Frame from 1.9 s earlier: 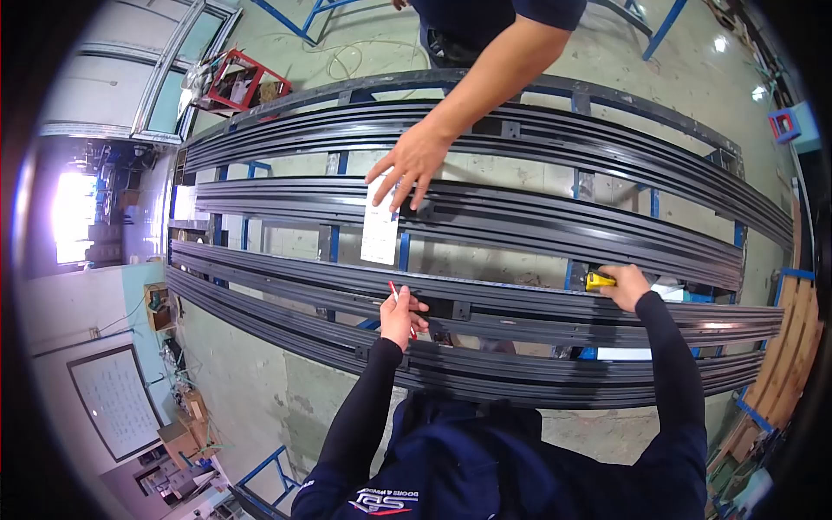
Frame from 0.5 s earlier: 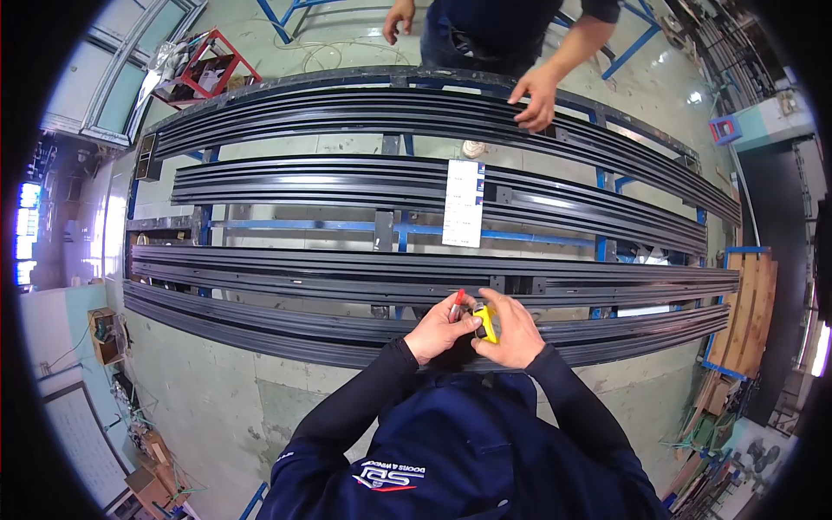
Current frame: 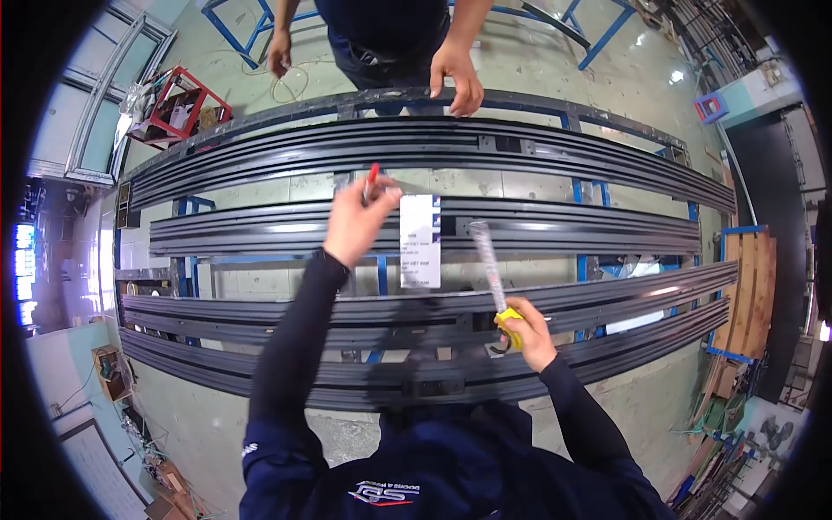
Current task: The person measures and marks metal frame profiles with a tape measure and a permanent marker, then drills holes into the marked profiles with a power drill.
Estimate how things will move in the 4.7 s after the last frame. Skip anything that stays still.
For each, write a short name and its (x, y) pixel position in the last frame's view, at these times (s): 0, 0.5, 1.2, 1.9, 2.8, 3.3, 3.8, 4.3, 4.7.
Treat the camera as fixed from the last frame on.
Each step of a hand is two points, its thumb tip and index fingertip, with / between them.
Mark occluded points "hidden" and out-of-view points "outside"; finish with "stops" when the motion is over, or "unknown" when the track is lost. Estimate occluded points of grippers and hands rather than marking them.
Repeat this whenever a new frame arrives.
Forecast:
yellow tape measure: (510, 326) (551, 267) (546, 270) (539, 275) (587, 209) (271, 185) (258, 190) (264, 184) (402, 166)
red and silver permanent marker: (370, 182) (405, 108) (399, 120) (403, 136) (152, 215) (171, 195) (169, 198) (174, 197) (243, 183)
long black metal profile with white tape: (422, 143) (463, 143) (465, 148) (472, 157) (398, 146) stops
large red marker cap with clip: (373, 172) (412, 109) (408, 119) (410, 134) (147, 214) (167, 191) (164, 193) (169, 192) (243, 179)
left hand: (398, 194)/(393, 186) (407, 133)/(398, 114) (406, 145)/(393, 118) (412, 156)/(403, 132) (162, 198)/(169, 203) (186, 184)/(188, 187) (184, 188)/(184, 188) (189, 185)/(187, 187) (254, 175)/(261, 175)
right hand: (507, 323)/(502, 299) (553, 259)/(547, 247) (548, 261)/(541, 250) (532, 269)/(529, 256) (589, 221)/(582, 202) (263, 188)/(280, 191) (245, 187)/(264, 186) (249, 183)/(269, 181) (390, 188)/(398, 164)

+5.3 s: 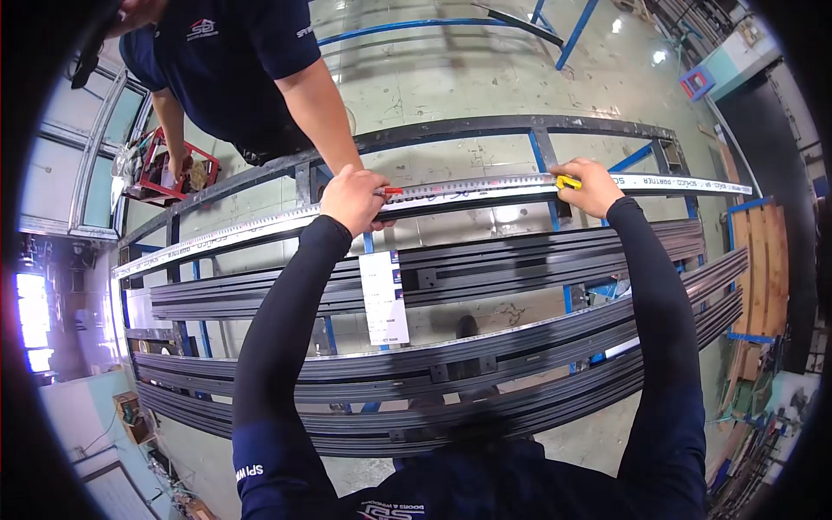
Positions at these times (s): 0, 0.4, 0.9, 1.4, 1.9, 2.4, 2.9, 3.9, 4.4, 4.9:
yellow tape measure: (568, 182) (583, 179) (621, 170) stops
red and silver permanent marker: (382, 191) (414, 186) (414, 178) (414, 175) (412, 176) (413, 176) (674, 208) (596, 264) (526, 171) (514, 184)
small red marker cap: hidden hidden hidden hidden hidden hidden (657, 234) (535, 261) stops
large red marker cap with clip: (393, 191) (423, 186) (424, 175) (423, 170) (420, 171) (551, 169) (687, 184) (616, 268) (554, 174) (534, 187)
left hand: (376, 199)/(382, 186) (408, 191)/(410, 183) (426, 185)/(412, 189) (424, 184)/(409, 185) (427, 185)/(411, 185) (414, 184)/(407, 183) (425, 186)/(410, 182) stops
right hand: (565, 191)/(555, 172) (578, 188)/(572, 166) (611, 171)/(613, 169) (598, 173)/(611, 169) (603, 161)/(615, 155) (421, 181)/(419, 171) (681, 190)/(676, 177) (587, 278)/(573, 251) (501, 170)/(497, 168) (490, 185)/(492, 182)

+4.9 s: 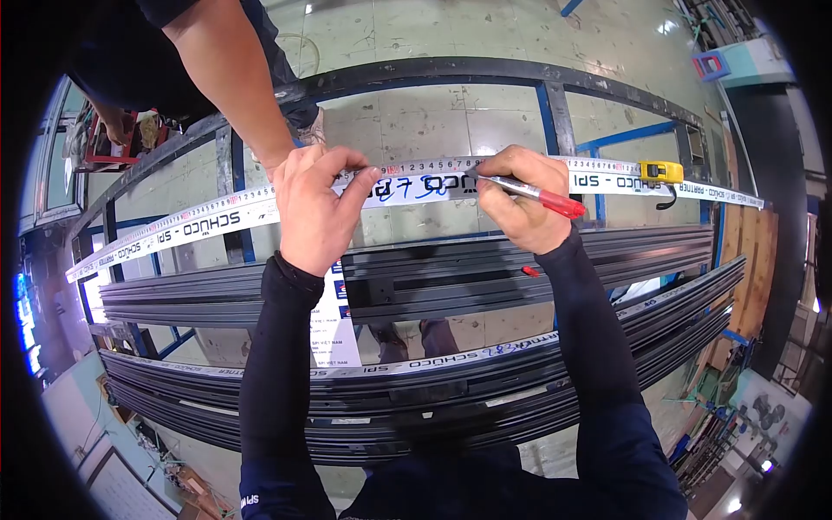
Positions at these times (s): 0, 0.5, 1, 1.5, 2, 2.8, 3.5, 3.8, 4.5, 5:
yellow tape measure: (662, 172) (662, 172) (662, 172) (662, 172) (656, 174) (622, 329) (593, 360) (596, 354) stops
red and silver permanent marker: (528, 191) (522, 197) (520, 196) (526, 194) (672, 184) (639, 358) (608, 374) (615, 372) (561, 415) (456, 436)
small red marker cap: (532, 272) (532, 272) (532, 272) (532, 272) (532, 272) (532, 272) (534, 273) (532, 254) (490, 369) (422, 394)
large red marker cap with clip: (562, 204) (551, 211) (548, 210) (557, 209) (664, 205) (624, 377) (597, 390) (603, 388) (596, 416) (440, 420)
left hand: (368, 172)/(358, 170) (372, 175)/(362, 172) (373, 175)/(361, 172) (373, 174)/(360, 172) (365, 171)/(346, 166) (165, 373)/(149, 368) (535, 295)/(551, 284) (539, 288)/(540, 278) (488, 410)/(495, 392) (410, 439)/(415, 426)
right hand: (486, 186)/(491, 181) (480, 188)/(484, 180) (478, 187)/(484, 180) (487, 180)/(490, 175) (646, 167)/(665, 162) (622, 340)/(638, 341) (592, 370)/(611, 365) (603, 360)/(622, 350) (540, 406)/(530, 412) (446, 433)/(472, 428)

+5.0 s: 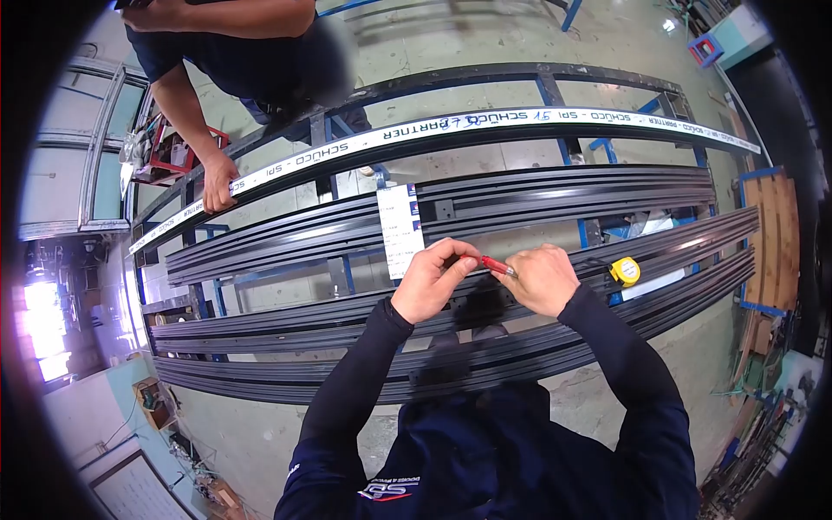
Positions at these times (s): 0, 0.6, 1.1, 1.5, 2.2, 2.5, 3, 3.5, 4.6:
red and silver permanent marker: (507, 270) (499, 285) (484, 255) (431, 234) (532, 157) (573, 122) (544, 100) (538, 102) (527, 111)
white printed card: (402, 231) (402, 231) (402, 231) (402, 229) (463, 157) (465, 159) (471, 158) stops
small red marker cap: (478, 257) (475, 275) (475, 237) (408, 211) (528, 133) (617, 129) (586, 114) (578, 110) (562, 118)
large red marker cap with clip: (494, 265) (489, 281) (482, 248) (425, 224) (533, 140) (596, 120) (561, 102) (554, 102) (542, 110)
left hand: (472, 262)/(475, 257) (474, 272)/(472, 272) (405, 203)/(383, 186) (386, 192)/(374, 187) (463, 110)/(452, 106) (465, 109)/(454, 108) (468, 108)/(459, 106) stops
right hand: (499, 274)/(519, 277) (489, 290)/(512, 294) (472, 266)/(466, 273) (424, 240)/(420, 252) (520, 147)/(495, 162) (559, 108)/(546, 122) (513, 95)/(511, 95) (511, 103)/(508, 99) (507, 114)/(505, 113)

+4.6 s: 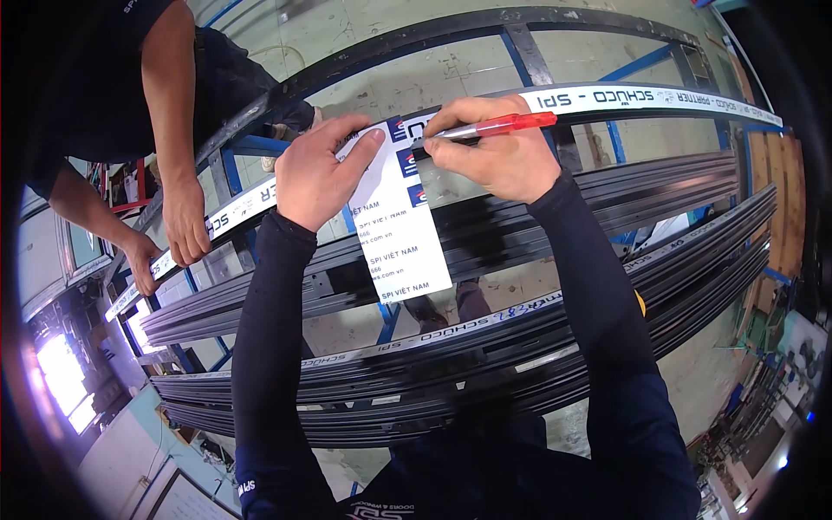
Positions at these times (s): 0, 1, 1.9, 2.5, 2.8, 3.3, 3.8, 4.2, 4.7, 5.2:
red and silver permanent marker: (478, 130) (535, 137) (482, 52) (482, 44) (482, 46) (485, 44) (481, 42) (483, 45) stops
long black metal profile with white tape: (400, 140) (400, 140) (405, 100) stops
white printed card: (397, 212) (394, 210) (380, 132) (374, 129) (378, 128) (380, 129) (382, 134) stops
small red marker cap: (547, 118) (557, 190) (480, 80) (482, 78) (482, 79) (488, 77) (489, 68) (490, 71) stops
large red marker cap with clip: (507, 125) (545, 155) (482, 62) (483, 57) (483, 58) (488, 56) (485, 51) (486, 54) stops
left hand: (375, 135)/(365, 125) (377, 141)/(361, 124) (365, 108)/(355, 74) (368, 98)/(357, 72) (369, 100)/(357, 72) (374, 108)/(357, 74) (375, 106)/(358, 75) stops
right hand: (434, 148)/(437, 135) (481, 93)/(480, 72) (454, 35)/(481, 36) (459, 26)/(475, 27) (459, 25)/(474, 26) (457, 25)/(475, 27) (446, 33)/(468, 32) (449, 30)/(469, 29) (451, 30)/(467, 29) (452, 37)/(463, 35)

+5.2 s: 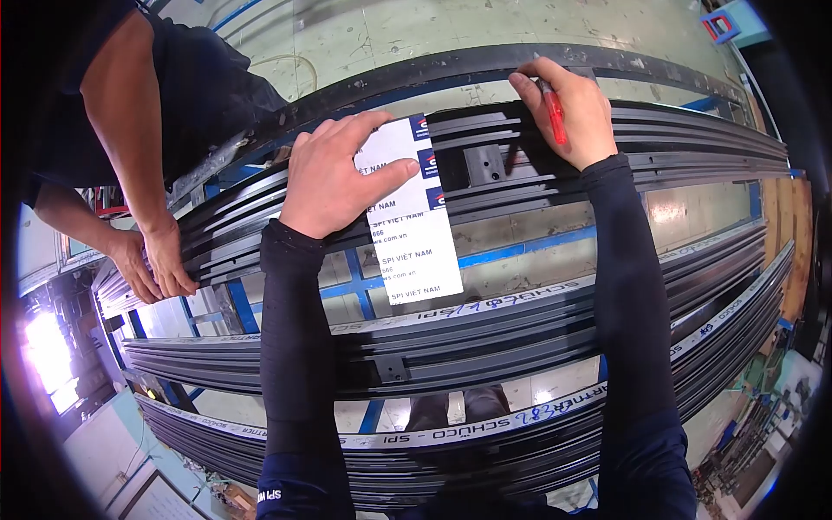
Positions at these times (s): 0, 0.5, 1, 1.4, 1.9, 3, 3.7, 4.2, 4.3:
red and silver permanent marker: (551, 104) (551, 101) (591, 104) (535, 203) (519, 201) (505, 260) (549, 138) (543, 149) (542, 149)
small red marker cap: (560, 139) (560, 136) (660, 154) (615, 215) (578, 206) (468, 204) (457, 150) (470, 156) (470, 155)
large red marker cap with clip: (555, 114) (554, 113) (629, 128) (572, 206) (539, 202) (487, 235) (623, 130) (603, 145) (601, 147)
left hand: (407, 167)/(385, 122) (407, 167)/(387, 121) (409, 176)/(385, 120) (412, 180)/(388, 121) (416, 181)/(388, 120) (482, 172)/(494, 184) (444, 152)/(444, 138) (466, 167)/(461, 150) (464, 164)/(458, 148)
right hand: (516, 78)/(527, 76) (519, 77)/(526, 74) (546, 75)/(538, 67) (497, 213)/(497, 196) (488, 209)/(492, 198) (491, 276)/(513, 299) (618, 118)/(565, 118) (583, 138)/(533, 135) (579, 140)/(533, 135)

